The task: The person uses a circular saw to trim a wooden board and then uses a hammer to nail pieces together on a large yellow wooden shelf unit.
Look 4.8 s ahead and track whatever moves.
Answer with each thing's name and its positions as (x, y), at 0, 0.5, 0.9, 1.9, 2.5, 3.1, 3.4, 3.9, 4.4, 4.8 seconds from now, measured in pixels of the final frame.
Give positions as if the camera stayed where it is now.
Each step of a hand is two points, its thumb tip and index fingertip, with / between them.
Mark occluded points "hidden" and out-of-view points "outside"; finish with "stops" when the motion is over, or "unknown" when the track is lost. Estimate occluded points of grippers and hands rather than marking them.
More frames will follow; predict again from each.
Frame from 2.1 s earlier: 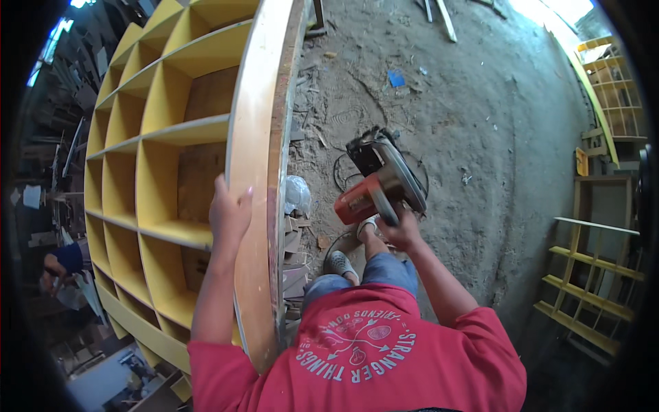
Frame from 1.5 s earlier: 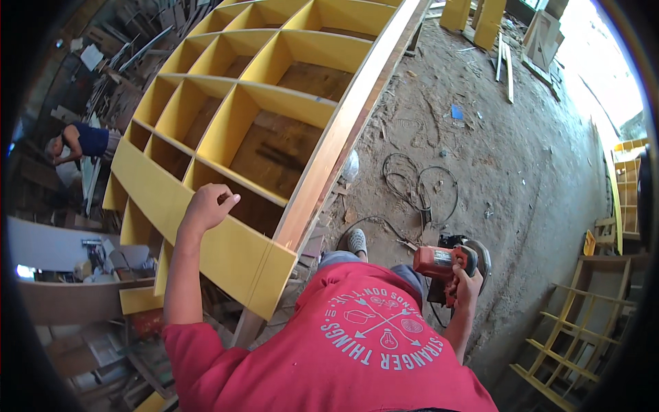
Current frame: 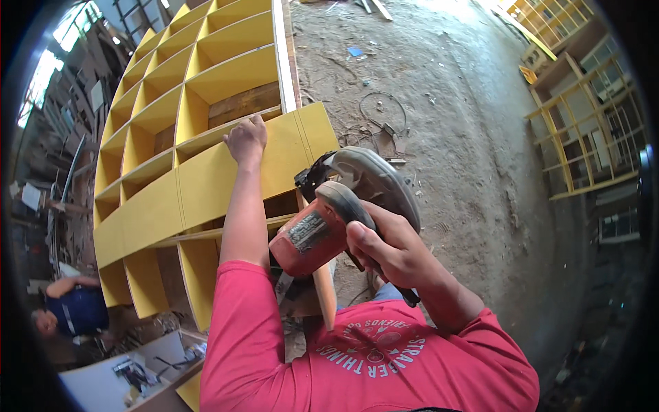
red and grey circular saw: (345, 211) (308, 212) (322, 226) (315, 228) (311, 220) (306, 218) (308, 217) (306, 215) (309, 213) (311, 210)
long yellow wooden board: (206, 185) (221, 177) (204, 176) (295, 136) (298, 132) stops
left hand: (254, 115)/(249, 128) (237, 129)/(228, 143) (234, 131)/(222, 143) (221, 163)/(262, 182) (219, 161)/(261, 177) (212, 160)/(257, 172) (213, 156)/(257, 168) (207, 162)/(252, 172) (204, 160)/(249, 168) (202, 162)/(247, 168)
right hand: (352, 226)/(338, 216) (275, 217)/(281, 214) (253, 237)/(270, 228) (247, 237)/(266, 224) (242, 226)/(272, 206) (237, 224)/(264, 208) (237, 225)/(265, 206) (235, 223)/(263, 208) (240, 218)/(270, 201) (245, 208)/(276, 194)

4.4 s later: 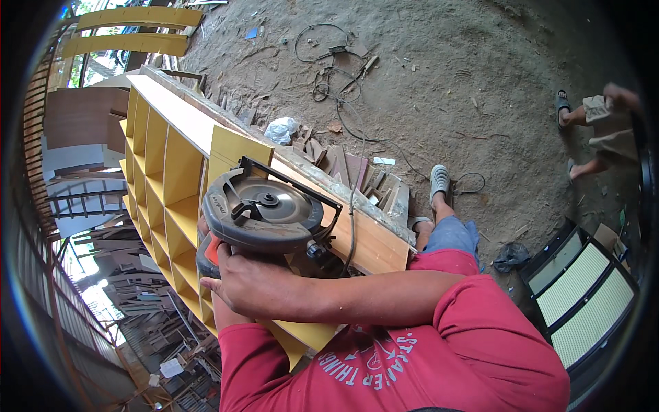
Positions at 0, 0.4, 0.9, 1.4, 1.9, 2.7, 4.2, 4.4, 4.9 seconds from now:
red and grey circular saw: (266, 216) (263, 214) (258, 211) (254, 209) (250, 206) (244, 204) (223, 189) (220, 186) (216, 183)
long yellow wooden board: (229, 154) (227, 153) (227, 150) (229, 148) (232, 147) (234, 147) (216, 303) stops
left hand: (183, 252)/(219, 221) (184, 255)/(219, 221) (186, 258)/(220, 223) (181, 259)/(216, 221) (185, 263)/(213, 222) (182, 264)/(202, 220) (208, 218)/(223, 197) (207, 216)/(222, 196) (201, 219)/(214, 200)
right hand: (208, 279)/(228, 240) (202, 271)/(223, 233) (200, 267)/(223, 238) (195, 272)/(219, 240) (197, 268)/(217, 232) (190, 258)/(212, 228) (169, 237)/(189, 212) (165, 233)/(186, 209) (164, 232)/(185, 217)

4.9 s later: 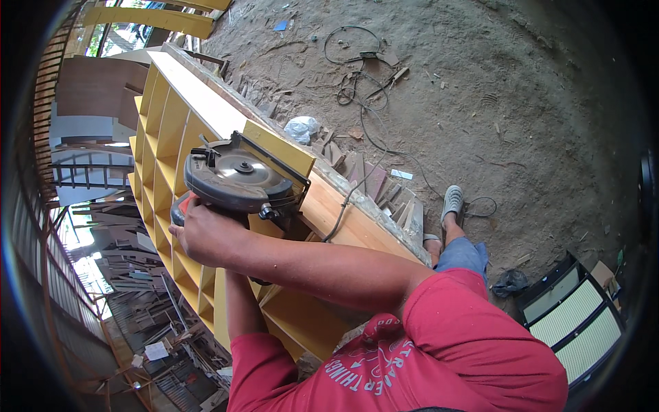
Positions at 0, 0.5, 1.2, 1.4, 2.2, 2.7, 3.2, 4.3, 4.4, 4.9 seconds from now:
red and grey circular saw: (240, 181) (236, 178) (231, 175) (230, 173) (228, 168) (227, 183) (423, 113) (311, 39) (303, 43) (307, 73)
long yellow wooden board: (220, 304) (220, 300) (220, 298) (220, 298) (221, 296) (232, 293) (246, 252) (241, 278) stops
left hand: (216, 216)/(232, 196) (209, 219)/(224, 200) (209, 214)/(222, 197) (209, 213)/(221, 197) (209, 203)/(217, 189) (242, 201)/(235, 188) (222, 206)/(228, 209) (225, 127)/(211, 139) (233, 121)/(228, 136) (247, 168)/(234, 184)
right hand: (176, 228)/(200, 213) (171, 230)/(191, 211) (163, 221)/(189, 206) (162, 217)/(187, 207) (179, 223)/(193, 210) (227, 257)/(207, 231) (462, 170)/(451, 141) (308, 38)/(303, 36) (299, 42)/(296, 40) (307, 82)/(303, 80)

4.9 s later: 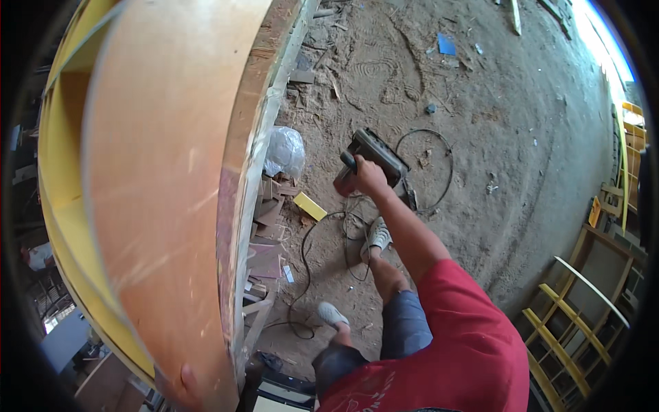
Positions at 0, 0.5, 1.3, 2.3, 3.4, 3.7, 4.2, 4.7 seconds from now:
red and grey circular saw: (371, 165) (356, 150) (344, 168) (344, 168) hidden hidden hidden hidden
left hand: (183, 366)/(159, 354) (176, 343)/(157, 337) (203, 344)/(180, 328) (206, 406)/(200, 403) (140, 356)/(140, 352) (127, 331)/(119, 322) (130, 312)/(128, 303) (125, 317)/(127, 312)
right hand: (353, 175)/(356, 161) (343, 174)/(344, 169) (281, 255)/(280, 243) (222, 408)/(228, 404) (181, 390)/(178, 388) (174, 360)/(172, 352) (183, 348)/(187, 344) (185, 347)/(188, 343)

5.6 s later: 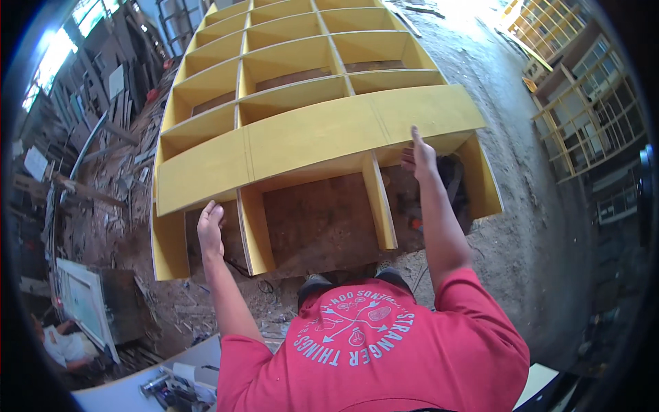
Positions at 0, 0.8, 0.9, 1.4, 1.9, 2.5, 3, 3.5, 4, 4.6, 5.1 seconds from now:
long yellow wooden board: (314, 139) (324, 167) (322, 171) (341, 269) (347, 303) (331, 270) (333, 264) (334, 262) (332, 269) (338, 276) (332, 268)
left hand: (222, 210)/(217, 199) (213, 176)/(222, 179) (208, 176)/(217, 177) (216, 291)/(221, 280) (235, 331)/(239, 327) (240, 280)/(250, 290) (231, 272)/(242, 284) (227, 271)/(238, 281) (231, 278)/(241, 287) (226, 293)/(235, 298) (219, 277)/(227, 284)
right hand: (412, 129)/(410, 144) (411, 188)/(414, 183) (406, 197)/(409, 190) (463, 279)/(464, 266) (453, 289)/(450, 292) (434, 243)/(431, 245) (423, 232)/(420, 239) (449, 226)/(445, 236) (449, 230)/(450, 233) (453, 251)/(453, 250) (435, 230)/(435, 234)

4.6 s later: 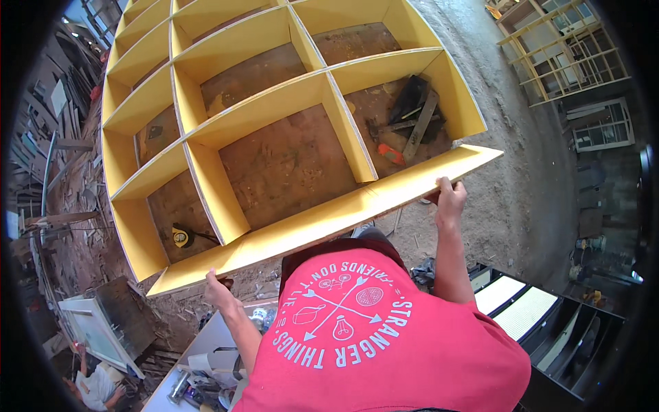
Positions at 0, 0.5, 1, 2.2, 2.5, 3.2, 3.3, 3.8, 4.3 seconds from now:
long yellow wooden board: (319, 219) (312, 211) (305, 210) (311, 213) (312, 211) (300, 215) (299, 215) (284, 222) (254, 233)
left hand: (206, 268)/(218, 270) (195, 254)/(205, 257) (198, 249)/(211, 253) (202, 256)/(215, 262) (203, 247)/(217, 257) (204, 247)/(224, 258) (206, 246)/(225, 256) (212, 247)/(225, 254) (209, 241)/(203, 257)
right hand: (441, 176)/(440, 175) (417, 154)/(418, 159) (425, 152)/(424, 157) (434, 159)/(431, 162) (430, 153)/(429, 158) (433, 146)/(436, 162) (439, 140)/(447, 161) (412, 91)/(419, 81) (425, 70)/(424, 75)

